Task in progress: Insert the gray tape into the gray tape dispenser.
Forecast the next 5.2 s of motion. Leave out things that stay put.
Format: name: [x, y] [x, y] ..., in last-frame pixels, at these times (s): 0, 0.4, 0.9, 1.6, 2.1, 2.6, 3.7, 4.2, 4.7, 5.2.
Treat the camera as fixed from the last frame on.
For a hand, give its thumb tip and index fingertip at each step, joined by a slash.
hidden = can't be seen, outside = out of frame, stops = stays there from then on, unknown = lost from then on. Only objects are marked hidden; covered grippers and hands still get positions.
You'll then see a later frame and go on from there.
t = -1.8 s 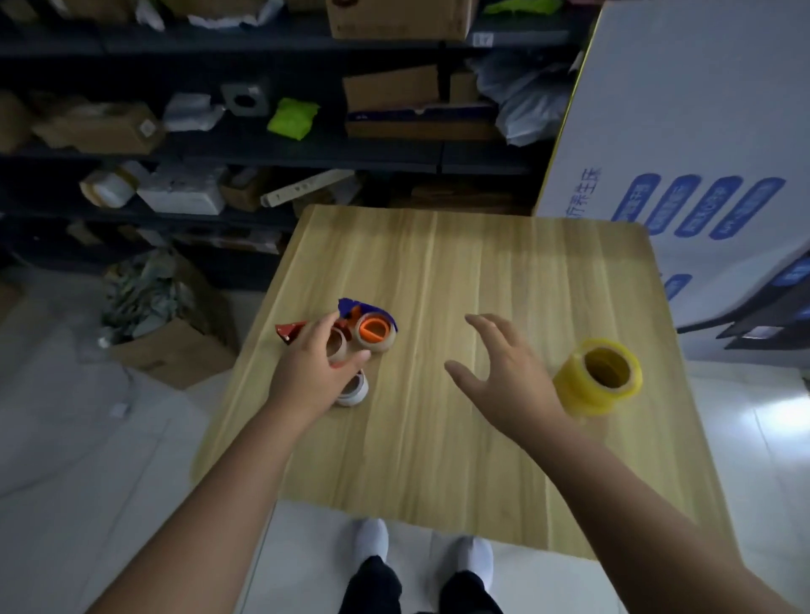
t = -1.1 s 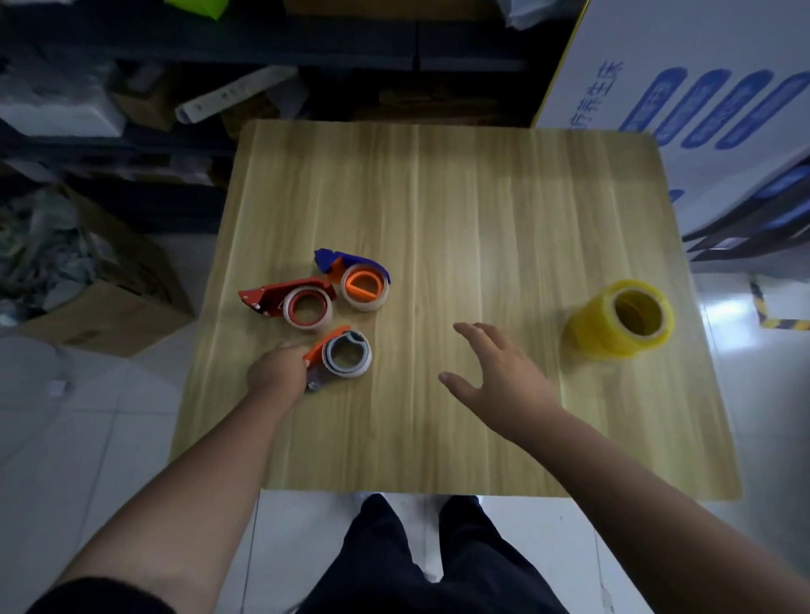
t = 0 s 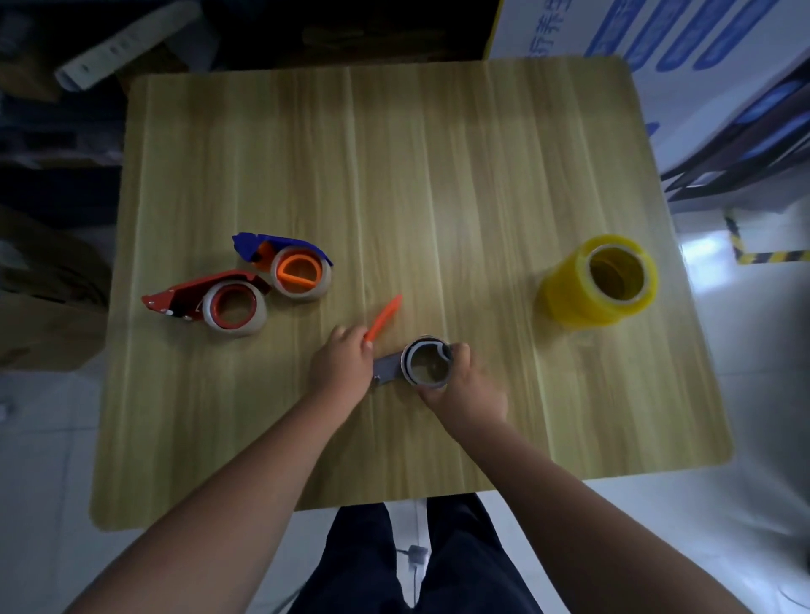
orange and gray tape dispenser: [395, 360] [387, 359] [388, 359] [389, 357] [392, 355] [394, 357] [399, 361] [410, 372] stops
thin gray tape roll: [428, 363] [421, 358] [421, 356] [419, 353] [434, 343] [495, 320] stops
yellow tape roll: [615, 275] [615, 275] [615, 275] [615, 275] [615, 275] [615, 275] [613, 260] [464, 331] [402, 343] [417, 354]
left hand: [366, 336]/[363, 330] [383, 372]/[362, 358] [382, 371]/[358, 348] [371, 365]/[354, 336] [374, 361]/[358, 338] [381, 348]/[357, 336] [391, 340]/[373, 326] [453, 312]/[440, 293] [376, 329]/[375, 316] [414, 299]/[408, 290]
right hand: [417, 383]/[451, 353] [402, 376]/[447, 335] [403, 379]/[438, 340] [406, 380]/[438, 339] [413, 368]/[452, 319] [477, 328]/[520, 291] [580, 301]/[629, 219] [448, 373]/[466, 284] [430, 389]/[445, 307] [437, 338]/[431, 321]

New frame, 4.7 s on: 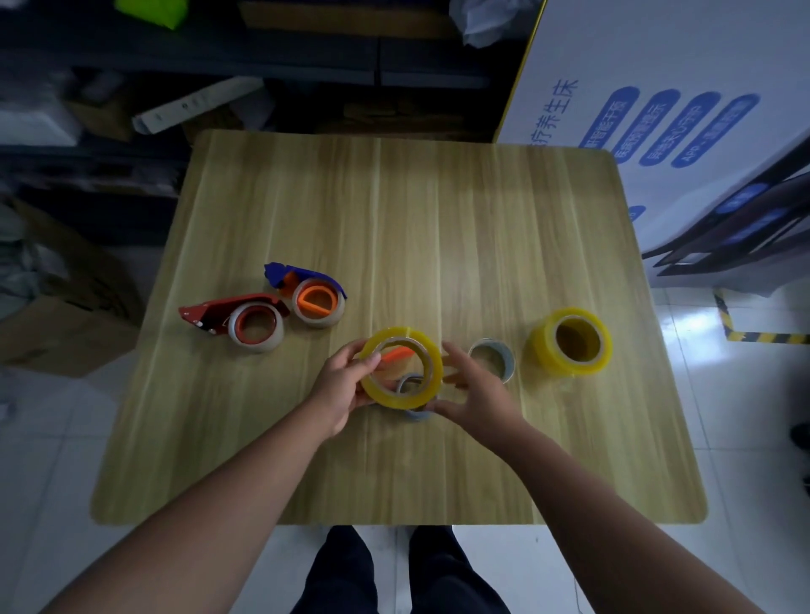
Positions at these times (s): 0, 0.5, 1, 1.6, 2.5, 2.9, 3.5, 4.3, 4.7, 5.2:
orange and gray tape dispenser: [402, 385] [402, 385] [402, 385] [384, 382] [383, 387] [382, 387] [386, 383] [395, 379] [395, 381] [384, 378]
yellow tape roll: [401, 368] [414, 379] [428, 368] [425, 383] [424, 398] [420, 395] [420, 395] [418, 393] [418, 395] [410, 387]
left hand: [380, 354]/[380, 343] [415, 329]/[411, 323] [416, 415]/[401, 336] [360, 392]/[360, 365] [363, 399]/[364, 388] [360, 402]/[363, 385] [371, 412]/[370, 400] [379, 390]/[373, 391] [375, 399]/[372, 397] [376, 391]/[379, 379]
right hand: [422, 411]/[442, 341] [432, 366]/[428, 351] [442, 377]/[454, 367] [445, 384]/[453, 368] [445, 394]/[446, 391] [442, 385]/[451, 382] [441, 386]/[456, 364] [399, 416]/[431, 359] [401, 429]/[422, 361] [386, 415]/[414, 348]

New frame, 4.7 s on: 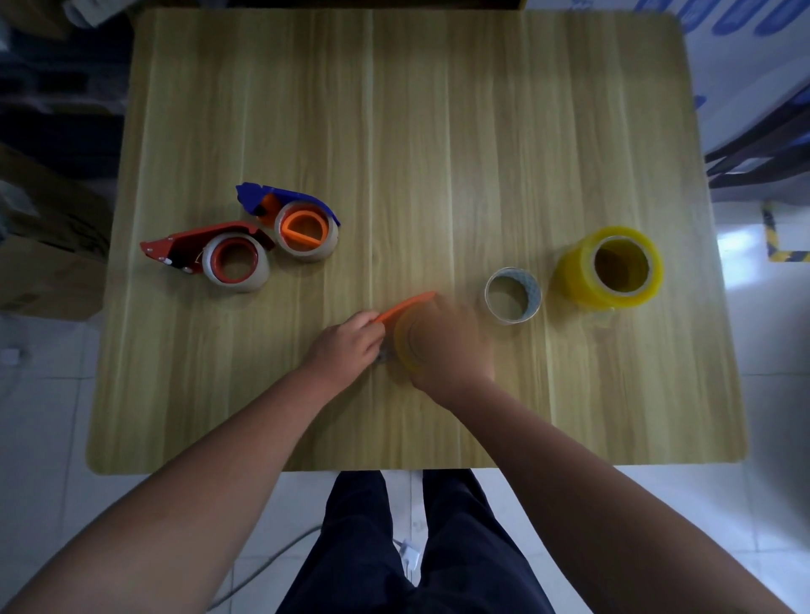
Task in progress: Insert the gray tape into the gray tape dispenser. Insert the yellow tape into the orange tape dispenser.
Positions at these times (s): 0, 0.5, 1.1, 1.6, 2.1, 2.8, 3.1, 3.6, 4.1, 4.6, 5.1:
orange and gray tape dispenser: [400, 322] [389, 319] [384, 310] [381, 310] [382, 309] [387, 302] [389, 303] [390, 300] [419, 240] [451, 190] [458, 191]
yellow tape roll: [428, 335] [418, 327] [419, 320] [415, 323] [415, 319] [419, 317] [420, 319] [421, 315] [448, 255] [478, 207] [485, 206]
left hand: [379, 341]/[376, 339] [379, 333]/[383, 318] [367, 321]/[360, 307] [359, 332]/[352, 335] [349, 330]/[344, 335] [330, 322]/[341, 288] [360, 293]/[372, 279] [342, 295]/[345, 281] [342, 306]/[345, 291] [350, 309]/[350, 294] [359, 314]/[358, 297]
right hand: [409, 373]/[432, 297] [392, 358]/[422, 282] [395, 352]/[414, 274] [393, 355]/[410, 275] [400, 352]/[418, 269] [411, 350]/[433, 256] [421, 344]/[432, 265] [409, 360]/[403, 271] [440, 291]/[435, 209] [468, 247]/[474, 170] [499, 318]/[508, 259]

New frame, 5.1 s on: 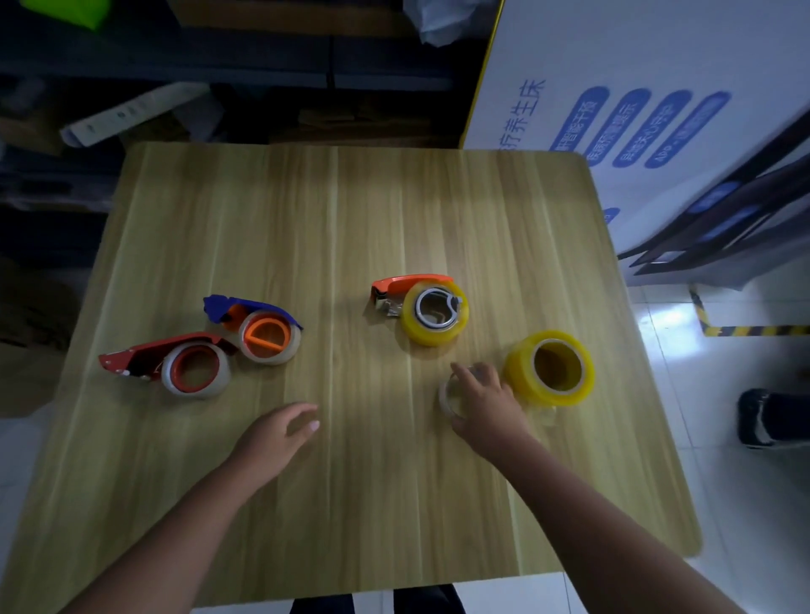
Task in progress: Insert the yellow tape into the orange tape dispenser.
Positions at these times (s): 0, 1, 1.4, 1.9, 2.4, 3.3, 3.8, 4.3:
thin gray tape roll: [462, 396] [521, 303] stops
red tape dispenser: [167, 360] [167, 360] [167, 360] [178, 360] [191, 388] [379, 430] [364, 437] [364, 437]
thin beige tape roll: [196, 370] [196, 370] [196, 370] [201, 373] [218, 397] [403, 446] [401, 442] [401, 439]
left hand: [316, 420]/[317, 401] [327, 431]/[329, 406] [324, 439]/[326, 416] [201, 346]/[173, 308] [145, 393]/[160, 378] [367, 416]/[367, 403] [353, 424]/[352, 405] [343, 443]/[343, 441]
right hand: [452, 419]/[457, 361] [510, 317]/[533, 280] [561, 365]/[550, 325] [563, 376]/[554, 326] [573, 367]/[569, 323] [380, 468]/[408, 406] [374, 461]/[404, 408] [390, 470]/[393, 407]

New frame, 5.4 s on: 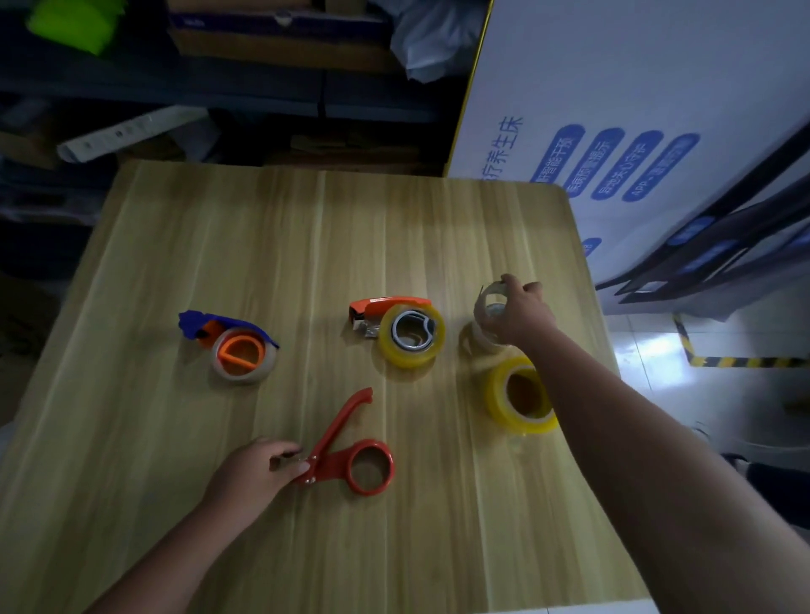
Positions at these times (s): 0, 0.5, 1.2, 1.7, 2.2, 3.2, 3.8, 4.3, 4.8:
red tape dispenser: [339, 461] [339, 460] [341, 460] [344, 458] [328, 460] [337, 440] [337, 441] [336, 438] [346, 431]
thin beige tape roll: [497, 308] [497, 320] [448, 296] stops
yellow tape roll: [525, 394] [525, 394] [523, 392] [414, 444] [377, 459] [378, 457] [378, 455] stops
left hand: [307, 464]/[300, 447] [326, 450]/[316, 429] [326, 452]/[318, 429] [333, 446]/[327, 433] [311, 463]/[321, 448] [312, 435]/[313, 422] [312, 440]/[317, 423] [316, 450]/[321, 414] [341, 439]/[337, 445]
right hand: [475, 309]/[503, 280] [484, 342]/[517, 290] [499, 418]/[503, 359] [382, 436]/[421, 388] [347, 436]/[398, 408] [343, 493]/[352, 442] [364, 494]/[395, 419] [358, 489]/[395, 418] [348, 480]/[393, 412]

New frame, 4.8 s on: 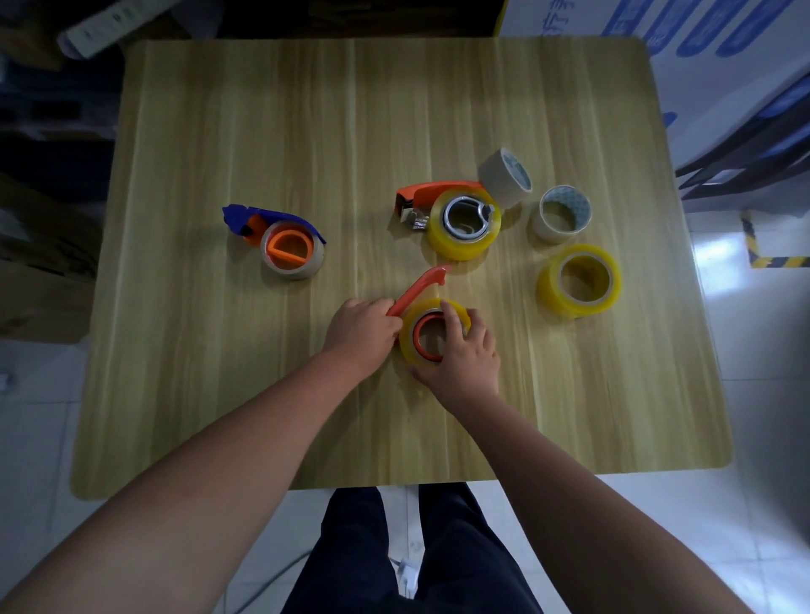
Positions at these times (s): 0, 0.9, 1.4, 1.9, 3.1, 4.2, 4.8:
red tape dispenser: [402, 319] [406, 317] [407, 306] [406, 309] [403, 303] [420, 302] [404, 302]
yellow tape roll: [435, 335] [432, 333] [431, 334] [432, 333] [430, 333] [443, 317] [442, 305]
left hand: [398, 327]/[393, 334] [392, 325]/[390, 329] [397, 340]/[398, 321] [393, 327]/[386, 330] [381, 331]/[386, 317] [432, 331]/[419, 281] [432, 334]/[408, 263]
right hand: [407, 365]/[449, 300] [420, 375]/[431, 297] [416, 373]/[431, 295] [414, 372]/[438, 299] [419, 377]/[425, 300] [453, 296]/[454, 269] [426, 354]/[440, 253]

